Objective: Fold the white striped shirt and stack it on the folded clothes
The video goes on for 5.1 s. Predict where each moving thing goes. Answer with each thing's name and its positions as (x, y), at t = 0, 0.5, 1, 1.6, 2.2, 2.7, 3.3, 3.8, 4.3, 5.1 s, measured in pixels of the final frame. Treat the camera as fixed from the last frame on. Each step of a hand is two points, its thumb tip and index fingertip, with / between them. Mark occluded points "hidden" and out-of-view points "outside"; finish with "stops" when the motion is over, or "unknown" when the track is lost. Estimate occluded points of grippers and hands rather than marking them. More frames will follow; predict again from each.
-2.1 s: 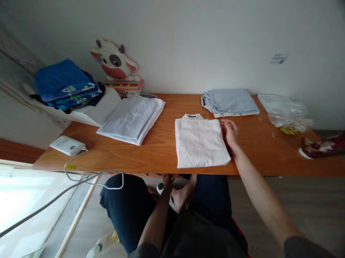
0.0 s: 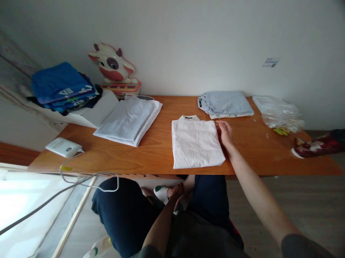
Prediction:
white striped shirt: (197, 143) (197, 143) (197, 143) (195, 140) (195, 144) (197, 149) (197, 153) (199, 153) (194, 147) (194, 147)
right hand: (219, 123)/(218, 123) (218, 123)/(217, 123) (219, 123)/(217, 124) (211, 128)/(215, 119) (222, 165)/(223, 161) (223, 165)/(226, 166) (222, 150)/(223, 143) (215, 149)/(210, 135) (232, 118)/(225, 121) (202, 111)/(193, 119)

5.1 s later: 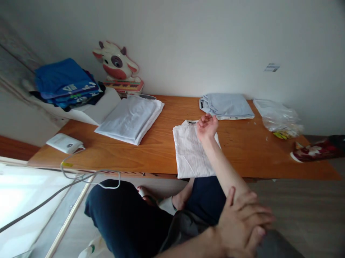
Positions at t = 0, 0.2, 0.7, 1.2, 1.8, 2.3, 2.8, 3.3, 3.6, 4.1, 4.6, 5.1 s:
white striped shirt: (195, 149) (195, 149) (195, 149) (195, 149) (195, 149) (195, 150) (193, 150) (194, 152) (195, 153) (194, 156) (195, 160) (217, 190)
left hand: (260, 227)/(269, 212) (249, 223)/(256, 215) (216, 183)/(222, 170) (213, 185)/(218, 170) (182, 171)/(192, 187) (181, 171)/(187, 183) (176, 173)/(185, 187) (177, 176)/(179, 180) (183, 175)/(182, 182) (185, 187)/(185, 193) (193, 187)/(192, 182) (171, 190)/(179, 187)
right hand: (204, 113)/(195, 120) (181, 136)/(179, 131) (179, 149)/(170, 139) (175, 142)/(170, 131) (194, 138)/(194, 128) (193, 142)/(193, 129) (171, 148)/(171, 135) (170, 150)/(170, 138) (168, 150)/(171, 142) (171, 147)/(169, 144) (219, 190)/(216, 181) (248, 199)/(247, 178)

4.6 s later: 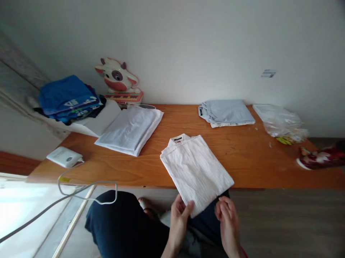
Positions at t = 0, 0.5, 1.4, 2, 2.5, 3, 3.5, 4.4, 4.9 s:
white striped shirt: (196, 171) (221, 205) (223, 110) stops
pale blue short-sleeved shirt: (130, 129) (130, 129) (130, 129) (130, 129) (137, 130) (188, 159) (189, 152) (197, 174) (205, 174)
left hand: (195, 202)/(193, 195) (171, 205)/(180, 200) (176, 138)/(169, 129) (135, 149)/(135, 143) (150, 135)/(152, 134) (178, 165)/(176, 158) (168, 131)/(165, 128) (197, 182)/(199, 180) (155, 193)/(156, 188)
right hand: (223, 203)/(219, 193) (255, 214)/(253, 190) (241, 122)/(243, 114) (220, 156)/(219, 145) (219, 156)/(219, 145) (219, 152)/(216, 150) (198, 133)/(202, 132) (201, 173)/(204, 174) (238, 168)/(237, 159)

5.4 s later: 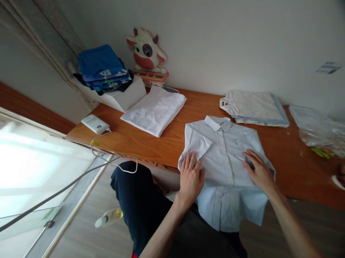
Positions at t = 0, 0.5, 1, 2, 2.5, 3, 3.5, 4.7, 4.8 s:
left hand: (202, 169)/(203, 157) (174, 161)/(169, 150) (189, 184)/(184, 178) (186, 181)/(189, 180) (181, 172)/(184, 176) (213, 172)/(216, 172) (198, 179)/(205, 172) (203, 173)/(203, 162) (206, 177)/(209, 167)
right hand: (245, 162)/(242, 152) (271, 163)/(278, 148) (203, 142)/(202, 131) (197, 139)/(198, 127) (198, 154)/(197, 139) (219, 132)/(207, 130) (197, 141)/(191, 134) (191, 141)/(188, 129) (190, 141)/(188, 129)

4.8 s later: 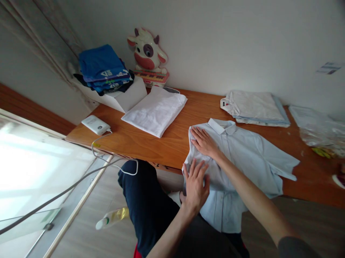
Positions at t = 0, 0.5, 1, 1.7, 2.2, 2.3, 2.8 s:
left hand: (209, 178)/(212, 167) (281, 257)/(264, 221) (288, 248)/(286, 222) (259, 219)/(252, 207) (262, 222)/(248, 198) (261, 222)/(250, 201) (260, 221)/(254, 206)
right hand: (193, 141)/(190, 130) (201, 133)/(196, 126) (235, 125)/(220, 121) (240, 127)/(220, 119) (238, 127)/(221, 121) (237, 127)/(222, 121) (236, 128)/(225, 122)

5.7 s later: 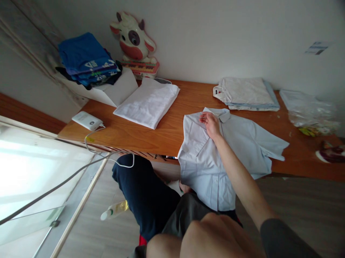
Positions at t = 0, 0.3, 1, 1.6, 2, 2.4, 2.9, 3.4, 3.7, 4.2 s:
pale blue short-sleeved shirt: (222, 154) (222, 154) (222, 155) (222, 154) (219, 152) (219, 151) (217, 152) (216, 154) stops
right hand: (207, 113)/(205, 114) (197, 120)/(197, 120) (188, 130)/(185, 120) (185, 128)/(183, 117) (182, 123)/(181, 113) (190, 111)/(188, 105) unknown

